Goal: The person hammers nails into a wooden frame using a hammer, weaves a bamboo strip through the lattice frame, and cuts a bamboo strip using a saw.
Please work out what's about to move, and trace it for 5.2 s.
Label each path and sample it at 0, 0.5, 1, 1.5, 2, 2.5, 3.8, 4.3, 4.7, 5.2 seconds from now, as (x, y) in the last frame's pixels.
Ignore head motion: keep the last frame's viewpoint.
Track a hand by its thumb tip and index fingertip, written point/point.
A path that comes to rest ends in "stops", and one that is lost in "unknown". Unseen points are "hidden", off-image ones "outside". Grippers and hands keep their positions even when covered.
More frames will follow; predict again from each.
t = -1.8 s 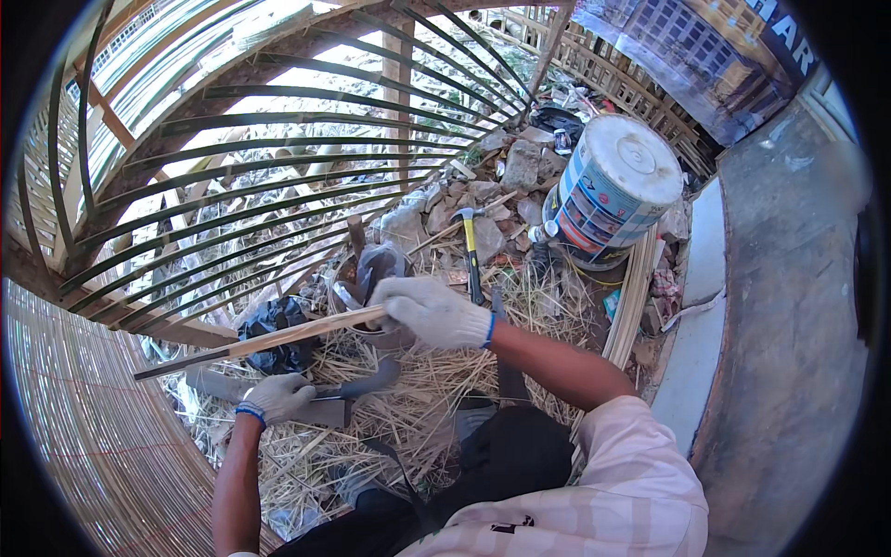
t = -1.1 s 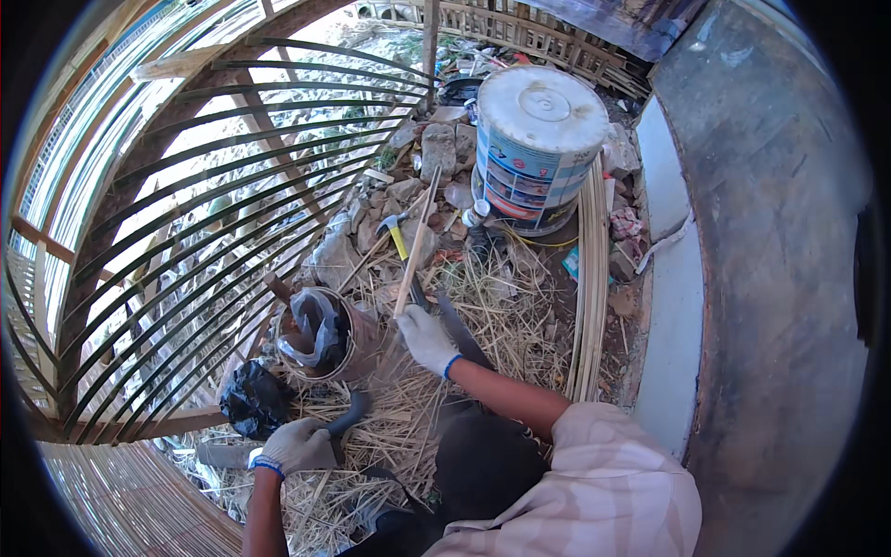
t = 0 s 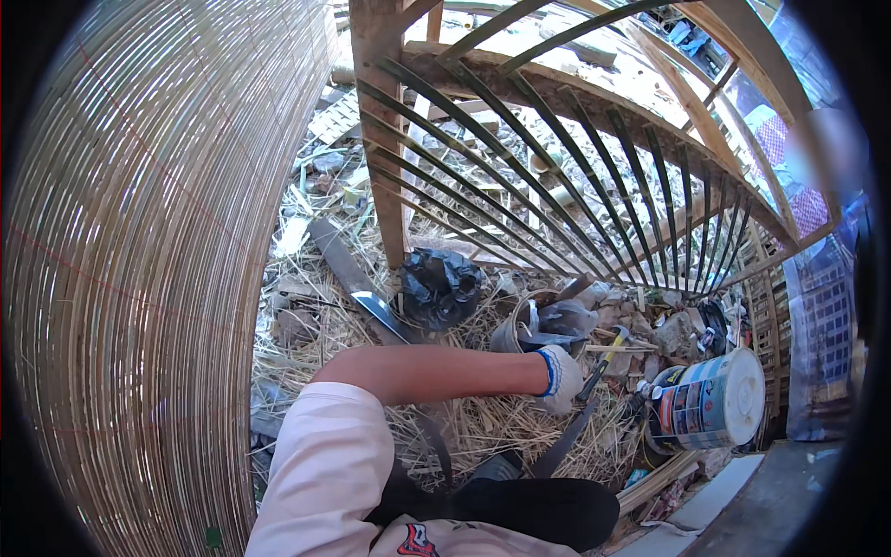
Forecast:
long thin bamboo strip: hidden hidden (750, 389) (762, 91) (742, 47) (742, 27) (721, 32) (716, 29) (717, 30) (708, 30)
left hand: (561, 403)/(552, 391) (556, 390)/(548, 378) (622, 371)/(629, 353) (582, 180)/(566, 152) (536, 95)/(518, 74) (548, 100)/(544, 84) (551, 94)/(538, 83) (545, 102)/(533, 88) (544, 95)/(540, 86) (541, 91)/(541, 84)
right hand: (582, 516)/(578, 528) (625, 530)/(618, 541) (794, 414)/(797, 395) (820, 106)/(802, 79) unknown

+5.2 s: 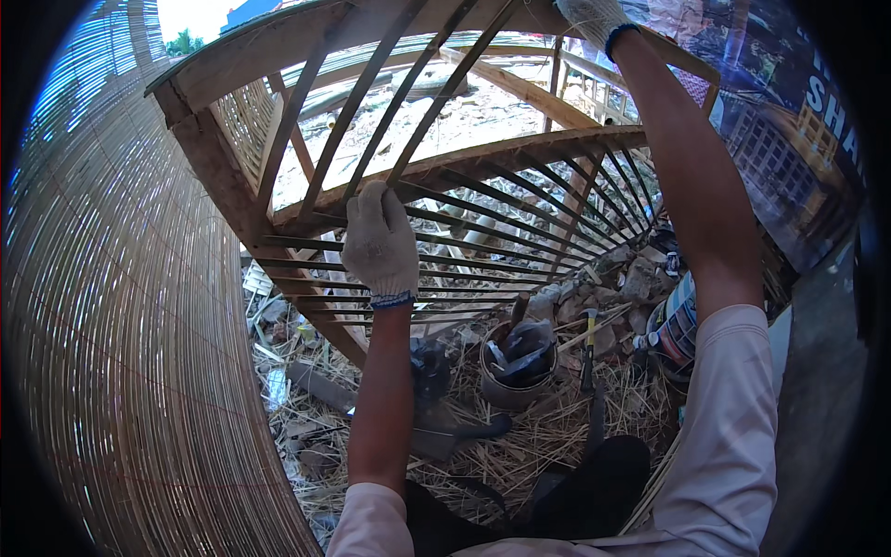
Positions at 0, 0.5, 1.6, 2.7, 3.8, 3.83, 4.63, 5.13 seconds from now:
long thin bamboo strip: (483, 43) (485, 45) (488, 39) (485, 35) (470, 43) (470, 44) (476, 38) (466, 52)

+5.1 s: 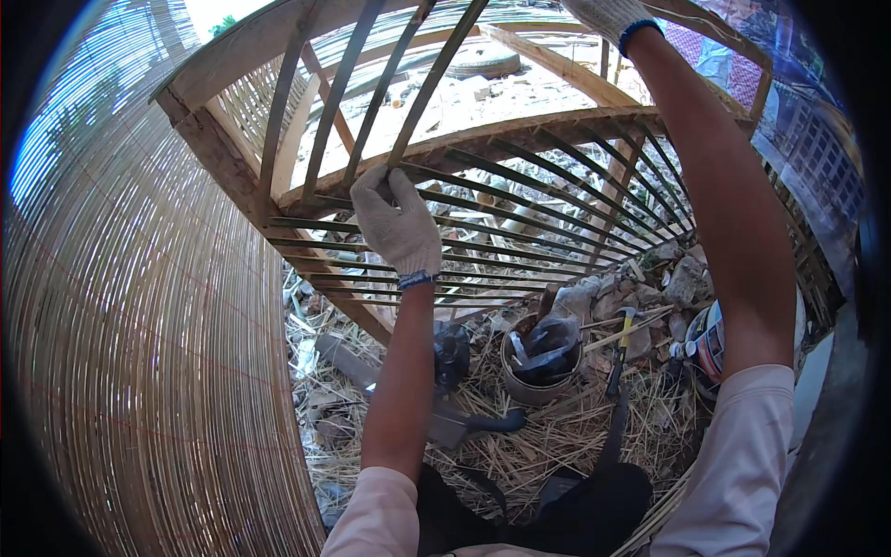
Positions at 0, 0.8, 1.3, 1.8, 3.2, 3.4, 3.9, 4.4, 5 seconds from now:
long thin bamboo strip: (466, 24) outside outside (472, 2) outside outside outside (509, 381) (479, 488)
left hand: (395, 173)/(385, 172) (393, 177)/(382, 179) (387, 176)/(378, 176) (383, 178)/(373, 179) (488, 9)/outside (485, 14)/outside (493, 19)/outside (446, 398)/(490, 379) (431, 498)/(454, 485)
right hand: outside outside outside (472, 3)/outside (483, 8)/outside (487, 11)/outside outside (517, 390)/(538, 371) (488, 435)/(490, 413)

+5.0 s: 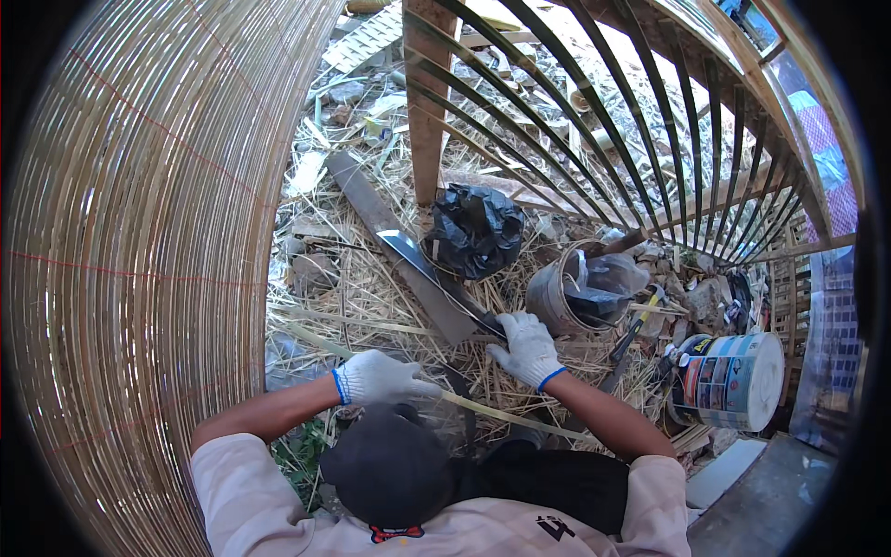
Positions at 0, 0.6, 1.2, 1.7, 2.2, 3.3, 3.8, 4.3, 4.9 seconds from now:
long thin bamboo strip: (466, 404) (463, 413) (471, 412) (472, 411) (474, 406) (469, 360) (477, 332) (440, 291) (446, 288)
machete with curved black handle: (445, 288) (471, 290) (472, 299) stops
dark wooden plank: (398, 251) (398, 251) (394, 242) (371, 296) (340, 291) (344, 258) stops
left hand: (408, 396)/(440, 391) (412, 412)/(442, 403) (416, 412)/(444, 407) (424, 421)/(444, 407) (408, 413)/(436, 404) (365, 377)/(384, 364) (344, 324)/(371, 318) (331, 258)/(371, 260) (333, 244)/(357, 244)
right hand: (493, 344)/(503, 321) (514, 346)/(518, 329) (437, 336)/(453, 290) (482, 354)/(470, 307) (415, 266)/(394, 250) (562, 316)/(556, 286) (538, 458)/(541, 455) (556, 446)/(564, 441) (553, 455)/(566, 449)

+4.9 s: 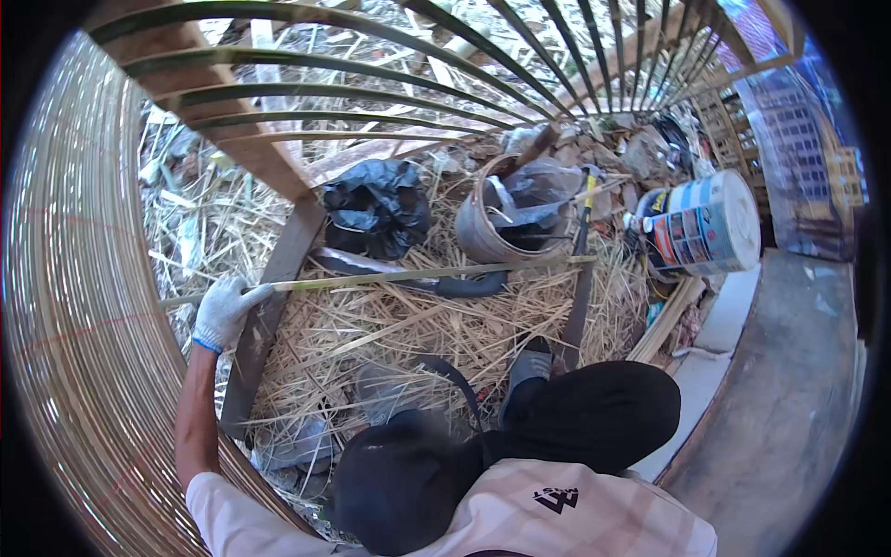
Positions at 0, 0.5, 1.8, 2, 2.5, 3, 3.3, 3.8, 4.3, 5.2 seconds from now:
long thin bamboo strip: (376, 278) (391, 278) (394, 274) (394, 272) (393, 273) (348, 278) (347, 276) (341, 276) stops
hand saw with wooden handle: (575, 323) (575, 323) (575, 323) (588, 319) (612, 323) (710, 336) (837, 336) (266, 289) (271, 297) (264, 301)
right hand: (566, 372)/(574, 360) (555, 376)/(566, 363) (554, 372)/(566, 361) (561, 371)/(574, 361) (553, 358)/(569, 345) (720, 369)/(706, 368) (739, 365)/(725, 345) (398, 379)/(394, 358) (357, 362)/(352, 352) (342, 349)/(353, 350)

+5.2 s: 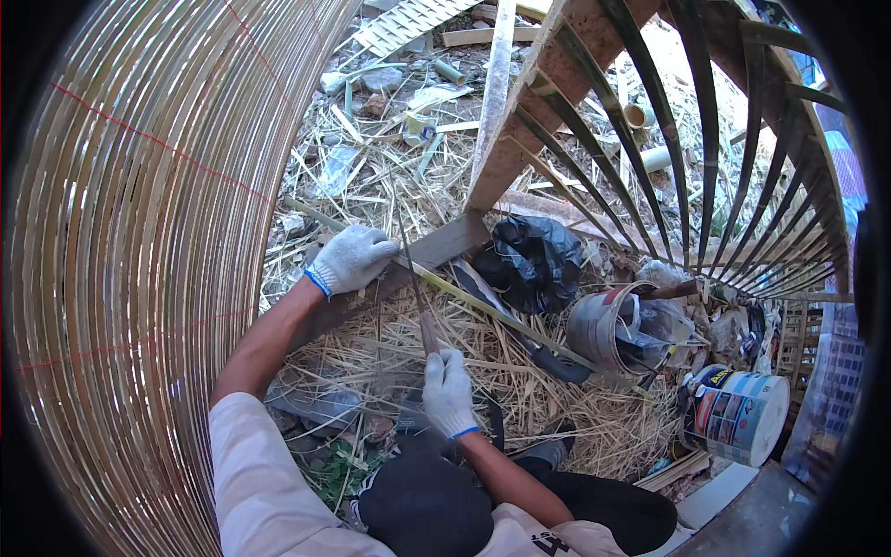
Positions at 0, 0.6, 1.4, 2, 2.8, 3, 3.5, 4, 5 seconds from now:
hand saw with wooden handle: (415, 278) (413, 275) (408, 257) (412, 281) (404, 257) (407, 279) (404, 256) (404, 246) (408, 257)
right hand: (434, 354)/(437, 360) (424, 344)/(431, 351) (421, 323)/(429, 335) (425, 350)/(432, 361) (416, 329)/(427, 340) (420, 347)/(430, 358) (417, 319)/(428, 333) (416, 300)/(426, 314) (426, 314)/(434, 330)

